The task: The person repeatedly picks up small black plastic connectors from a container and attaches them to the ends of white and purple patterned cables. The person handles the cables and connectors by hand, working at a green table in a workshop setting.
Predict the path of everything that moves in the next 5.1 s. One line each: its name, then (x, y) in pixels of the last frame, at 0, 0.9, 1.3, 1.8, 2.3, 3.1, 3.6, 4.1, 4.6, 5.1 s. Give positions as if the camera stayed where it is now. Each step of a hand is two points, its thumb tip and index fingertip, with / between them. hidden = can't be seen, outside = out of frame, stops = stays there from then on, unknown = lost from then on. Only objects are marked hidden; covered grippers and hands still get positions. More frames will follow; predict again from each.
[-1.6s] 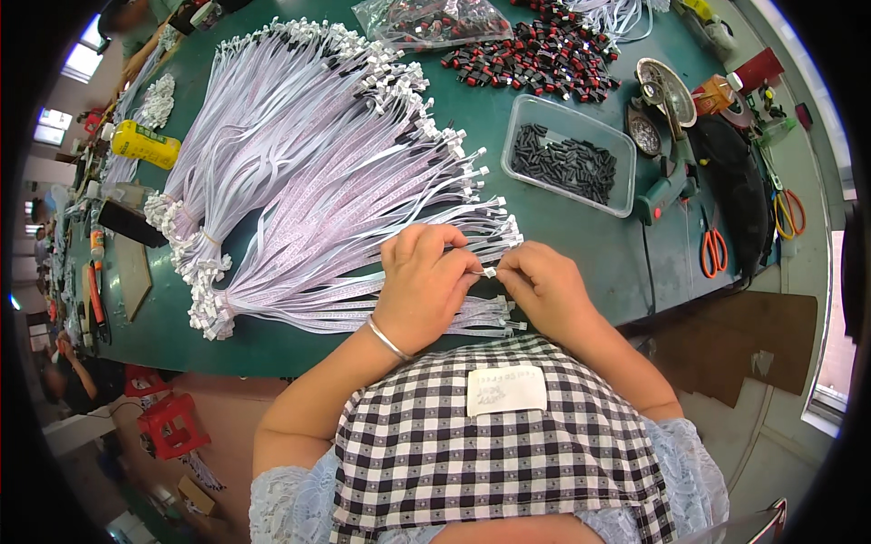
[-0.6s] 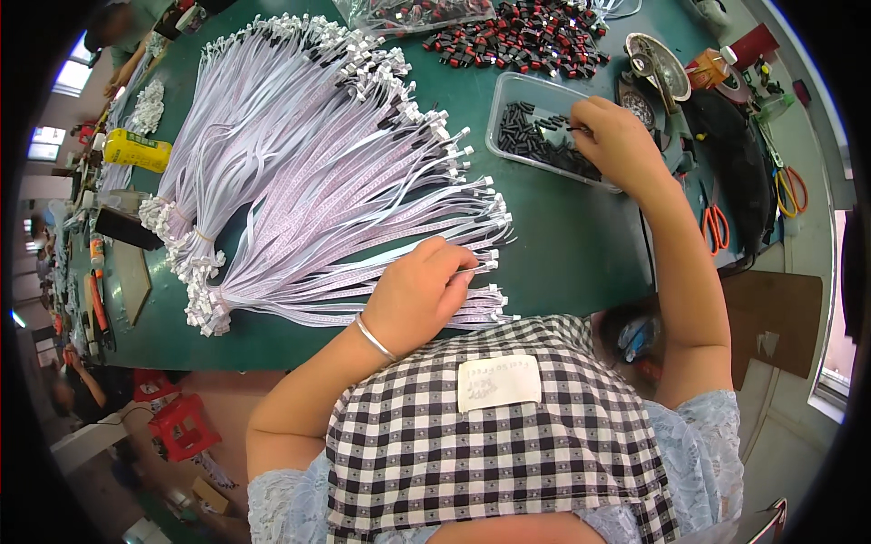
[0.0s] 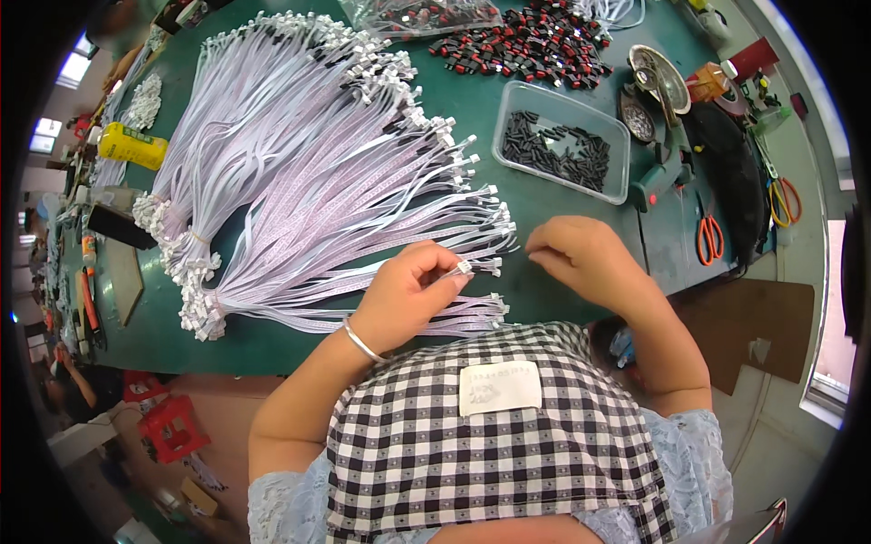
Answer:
white and purple patterned cable: (346, 288) (336, 286) (333, 286) (332, 287) (333, 286) (333, 285) (333, 285) (333, 285) (333, 285) (333, 304)
small black connector: hidden hidden hidden hidden (482, 253) (473, 260) (467, 260) (465, 259) (466, 263) hidden
left hand: (460, 281)/(462, 276) (458, 273)/(459, 266) (457, 272)/(452, 267) (452, 269)/(455, 267) (449, 267)/(451, 260) (454, 268)/(452, 262) (458, 273)/(458, 262) (454, 271)/(452, 259) (457, 276)/(453, 264) (445, 299)/(445, 271)
right hand: (538, 259)/(533, 247) (535, 284)/(522, 268) (547, 274)/(540, 265) (548, 282)/(537, 271) (490, 262)/(490, 249) (481, 266)/(481, 256) (475, 263)/(471, 253) (475, 259)/(468, 253) (476, 266)/(469, 255) (476, 282)/(458, 233)

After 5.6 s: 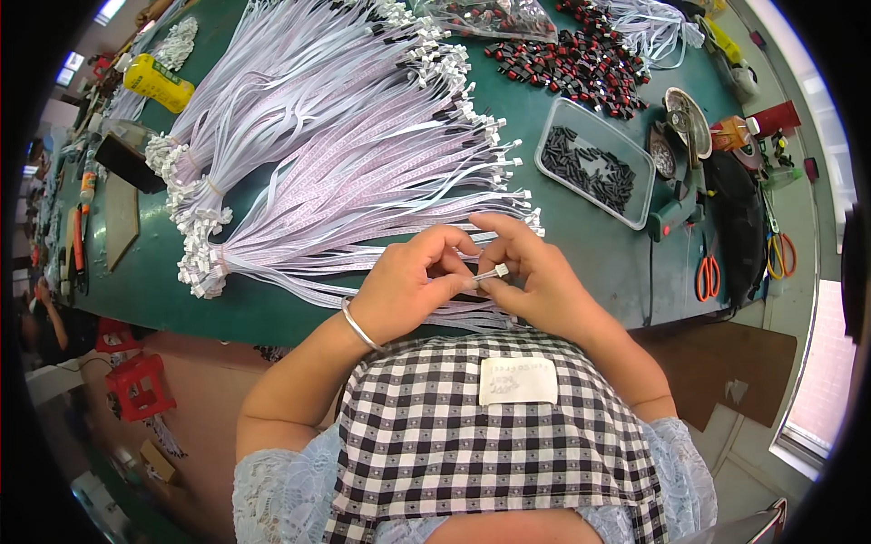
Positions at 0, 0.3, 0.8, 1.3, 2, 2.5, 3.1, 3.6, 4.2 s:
white and purple patterned cable: (351, 279) (351, 278) (363, 261) hidden hidden hidden hidden hidden hidden
small black connector: hidden hidden hidden hidden (602, 161) (546, 272) (516, 277) (512, 278) (510, 281)
left hand: (465, 284)/(468, 251) (459, 292)/(465, 259) (470, 260)/(474, 254) (490, 302)/(498, 293) (499, 290)/(492, 284) stops
right hand: (488, 286)/(471, 220) (488, 286)/(470, 219) (588, 208)/(583, 184) (597, 182)/(594, 168) (610, 164)/(612, 154) (559, 268)/(559, 259) (521, 282)/(519, 272) stops

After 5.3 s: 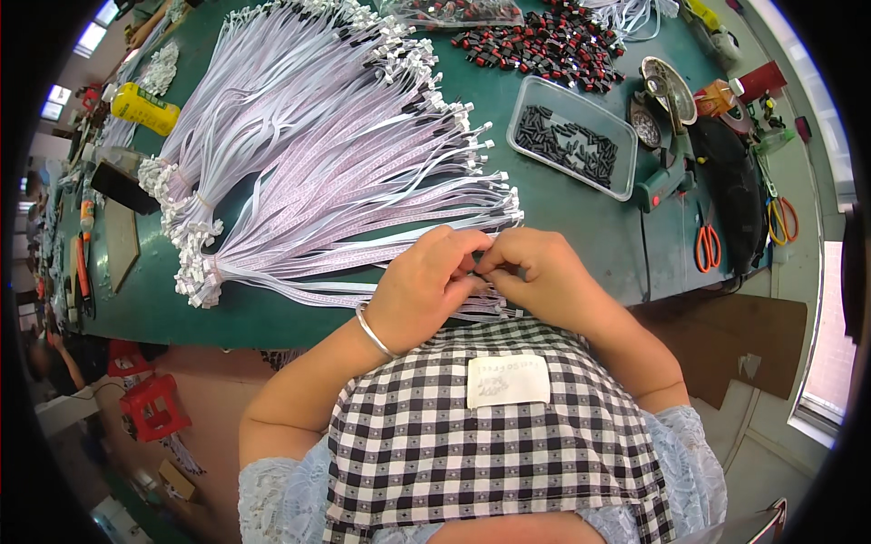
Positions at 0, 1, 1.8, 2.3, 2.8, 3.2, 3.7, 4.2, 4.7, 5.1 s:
white and purple patterned cable: hidden (349, 292) (349, 273) (345, 271) (347, 272) (346, 274) (343, 283) (346, 287) hidden hidden
small black connector: hidden hidden hidden (488, 251) (482, 257) (480, 262) (476, 279) hidden hidden hidden
left hand: (478, 287)/(490, 239) (454, 290)/(476, 275) (469, 273)/(471, 265) (466, 270)/(461, 267) (468, 270)/(462, 266) (468, 271)/(464, 268) (459, 289)/(471, 260) (465, 270)/(469, 255) (464, 296)/(473, 291) (475, 288)/(482, 280)
right hand: (492, 278)/(487, 269) (570, 141)/(572, 135) (543, 330)/(532, 322) (495, 255)/(494, 248) (493, 264)/(490, 251) (495, 263)/(490, 254) (496, 275)/(492, 267) (494, 278)/(489, 266) (579, 165)/(571, 138) (577, 146)/(569, 136)

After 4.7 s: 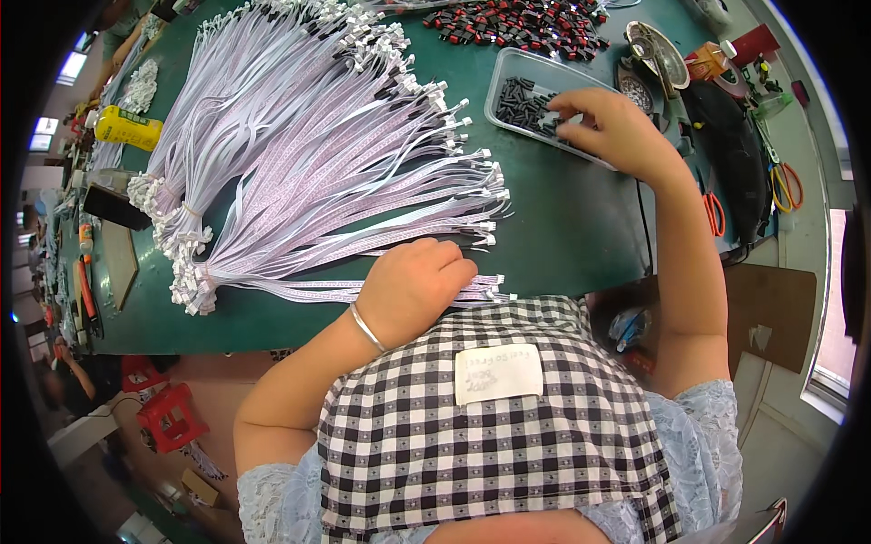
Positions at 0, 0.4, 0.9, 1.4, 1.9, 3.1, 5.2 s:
white and purple patterned cable: (338, 286) (342, 274) (339, 258) (336, 255) (336, 255) (335, 255) (333, 264)
small black connector: hidden (549, 114) (529, 161) (497, 231) (488, 234) (483, 237) (462, 257)
left hand: (455, 282)/(464, 276) (465, 273)/(471, 265) (465, 268)/(466, 260) (469, 252)/(468, 243) (465, 250)/(462, 240) (463, 246)/(462, 237) (449, 244)/(451, 230)
right hand: (567, 138)/(557, 110) (565, 118)/(556, 109) (551, 207)/(543, 198) (508, 236)/(504, 225) (497, 240)/(494, 231) (491, 245)/(490, 234) (520, 229)/(509, 205)

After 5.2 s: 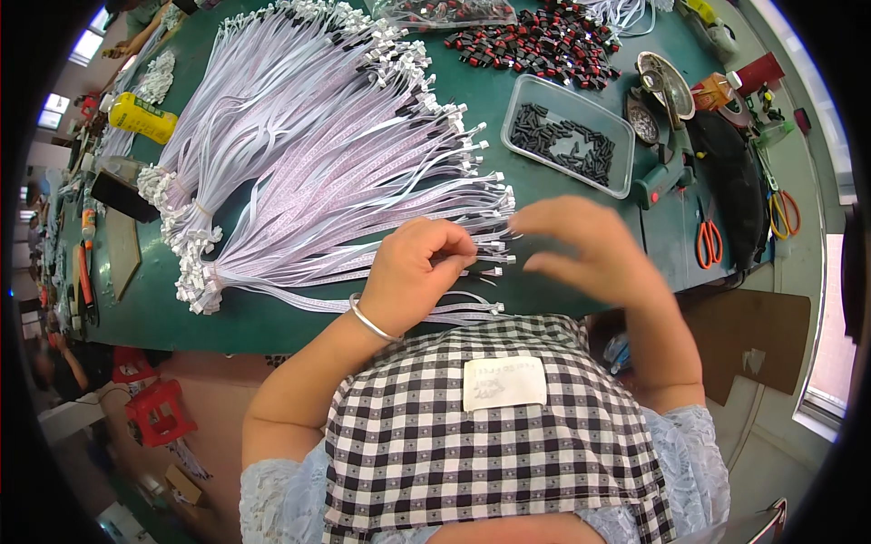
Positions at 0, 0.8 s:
left hand: (460, 261)/(464, 248) (468, 289)/(482, 278)
right hand: (531, 251)/(523, 228) (575, 150)/(571, 143)

